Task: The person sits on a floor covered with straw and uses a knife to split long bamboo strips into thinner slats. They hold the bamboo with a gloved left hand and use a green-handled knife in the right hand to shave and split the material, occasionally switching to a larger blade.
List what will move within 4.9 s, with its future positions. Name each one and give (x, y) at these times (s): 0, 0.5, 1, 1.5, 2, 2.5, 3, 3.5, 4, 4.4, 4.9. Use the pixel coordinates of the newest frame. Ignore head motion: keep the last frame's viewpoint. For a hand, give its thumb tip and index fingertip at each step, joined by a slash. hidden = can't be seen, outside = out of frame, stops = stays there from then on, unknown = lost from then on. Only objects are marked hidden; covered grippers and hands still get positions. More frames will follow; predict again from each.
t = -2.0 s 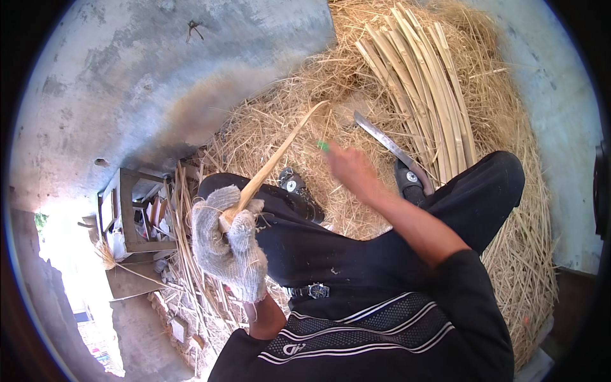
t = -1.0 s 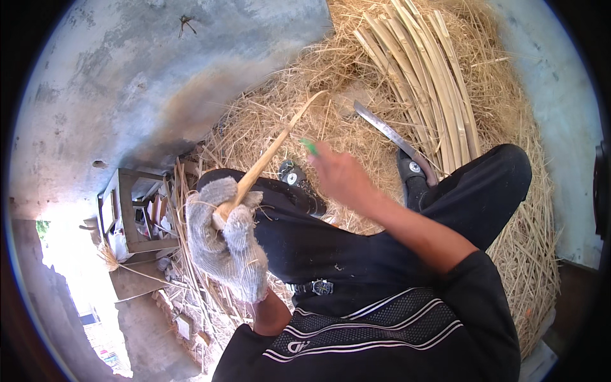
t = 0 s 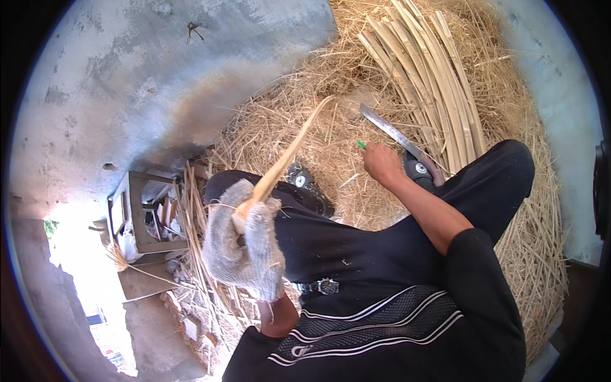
long bamboo strip: (284, 159) (261, 167) (271, 169) (270, 171) (279, 162) (269, 168) (266, 168) (266, 163) (251, 179) (272, 167) (262, 175)
green utility knife: (363, 146) (315, 155) (290, 175) (296, 172) (335, 147) (297, 176) (317, 151) (321, 147) (307, 167) (314, 144) (295, 173)
left hand: (253, 199)/(237, 188) (229, 216)/(216, 197) (260, 227)/(242, 210) (260, 246)/(257, 219) (268, 239)/(264, 219) (261, 225)/(239, 200) (261, 216)/(245, 198) (252, 207)/(236, 190) (213, 250)/(184, 211) (261, 208)/(246, 185) (201, 275)/(174, 218)
right hand: (355, 149)/(362, 148) (314, 169)/(323, 167) (292, 187)/(299, 180) (300, 183)/(312, 180) (331, 158)/(340, 158) (302, 181)/(309, 176) (315, 162)/(325, 159) (319, 159)/(330, 156) (307, 180)/(315, 173) (317, 152)/(328, 151) (298, 185)/(304, 176)

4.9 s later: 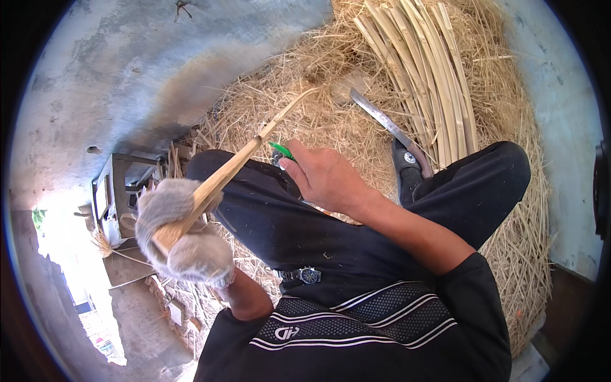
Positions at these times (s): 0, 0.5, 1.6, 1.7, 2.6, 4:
long bamboo strip: (248, 150) (265, 150) (245, 146) (249, 146) (261, 154) (265, 168)
green utility knife: (284, 151) (335, 121) (267, 161) (276, 159) (296, 133) (297, 143)
left hand: (176, 260)/(151, 194) (223, 235)/(207, 176) (174, 198)/(177, 175) (181, 195)/(179, 174) (200, 205)/(187, 184) (216, 242)/(227, 231)
right hand: (286, 164)/(293, 155) (344, 136)/(340, 128) (272, 176)/(286, 170) (284, 166)/(297, 162) (301, 142)/(310, 138) (303, 151)/(311, 150)

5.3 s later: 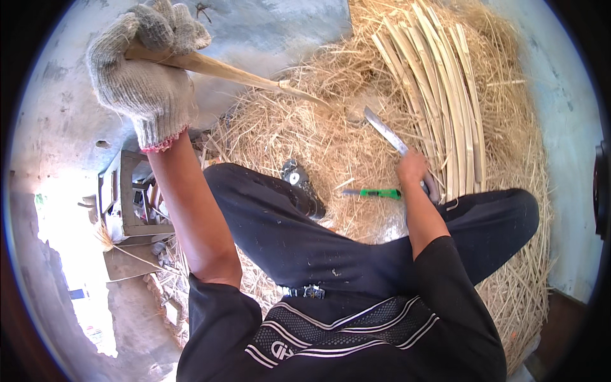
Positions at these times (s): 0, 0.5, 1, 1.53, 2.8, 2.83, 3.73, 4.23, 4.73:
long bamboo strip: (234, 74) (220, 71) (207, 75) (202, 78) (255, 66) (253, 69) (234, 78) (241, 74) (250, 69)
large steel machete: (400, 146) (408, 152) (400, 147) (298, 118) (312, 120) (309, 120) (284, 121) (290, 110) (283, 106)
left hand: (117, 36)/(139, 26) (125, 27)/(152, 17) (144, 33)/(157, 11) (127, 31)/(145, 23) (125, 11)/(154, 15) (123, 15)/(152, 17) (103, 51)/(121, 44) (115, 28)/(135, 28) (118, 14)/(135, 12)
right hand: (403, 160)/(409, 157) (425, 176)/(431, 169) (411, 166)/(420, 162) (298, 156)/(322, 149) (315, 140)/(323, 156) (312, 141)/(319, 158) (282, 137)/(294, 159) (293, 131)/(305, 147) (290, 126)/(298, 147)

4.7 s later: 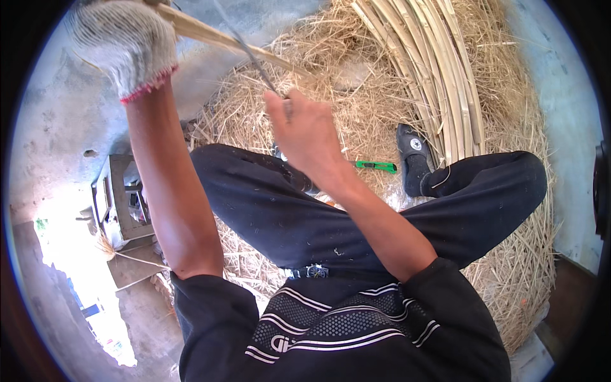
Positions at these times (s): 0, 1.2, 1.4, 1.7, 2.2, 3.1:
long bamboo strip: (224, 40) (233, 38) (238, 34) (233, 39) (235, 37) outside
large steel machete: (263, 73) (279, 76) (287, 68) (285, 70) (272, 77) (329, 73)
left hand: (84, 15)/(100, 8) (88, 12)/(103, 22) (97, 5)/(112, 17) (98, 3)/(113, 15) (98, 3)/(114, 12) unknown
right hand: (273, 92)/(284, 114) (287, 99)/(292, 120) (281, 90)/(286, 113) (280, 93)/(286, 115) (286, 99)/(292, 114) (333, 93)/(337, 110)

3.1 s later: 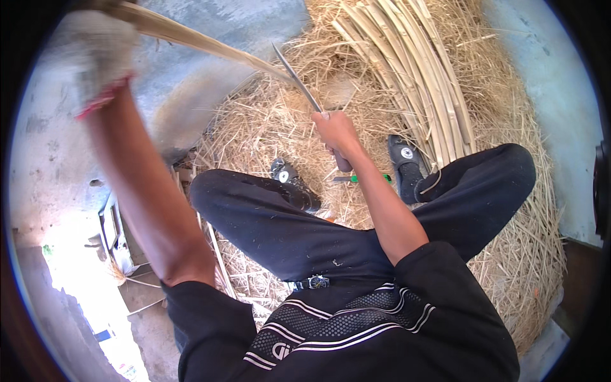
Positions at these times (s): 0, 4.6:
long bamboo strip: (215, 48) (212, 61)

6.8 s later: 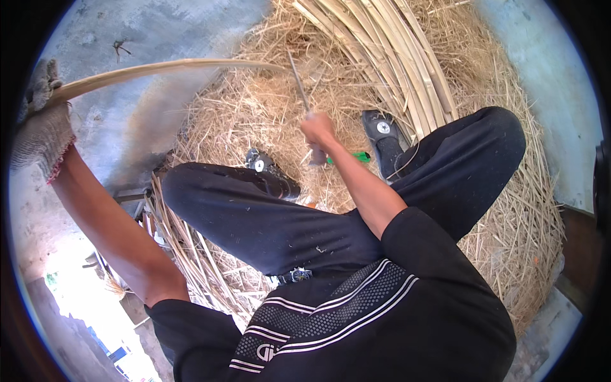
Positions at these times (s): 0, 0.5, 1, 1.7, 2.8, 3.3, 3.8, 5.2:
long bamboo strip: hidden (177, 67) (168, 67) (97, 134) (176, 142) (205, 141) (178, 150) (187, 160)
green utility knife: (351, 158) (351, 158) (340, 161) (91, 179) (204, 192) (217, 183) (195, 173) (204, 175)
large steel machete: (305, 100) (323, 108) stops
right hand: (307, 122)/(308, 123) (332, 133)/(335, 134) (340, 152)/(341, 149) (288, 91)/(294, 85) (211, 187)/(222, 179) (226, 178)/(239, 172) (241, 151)/(248, 142) (232, 159)/(240, 157)

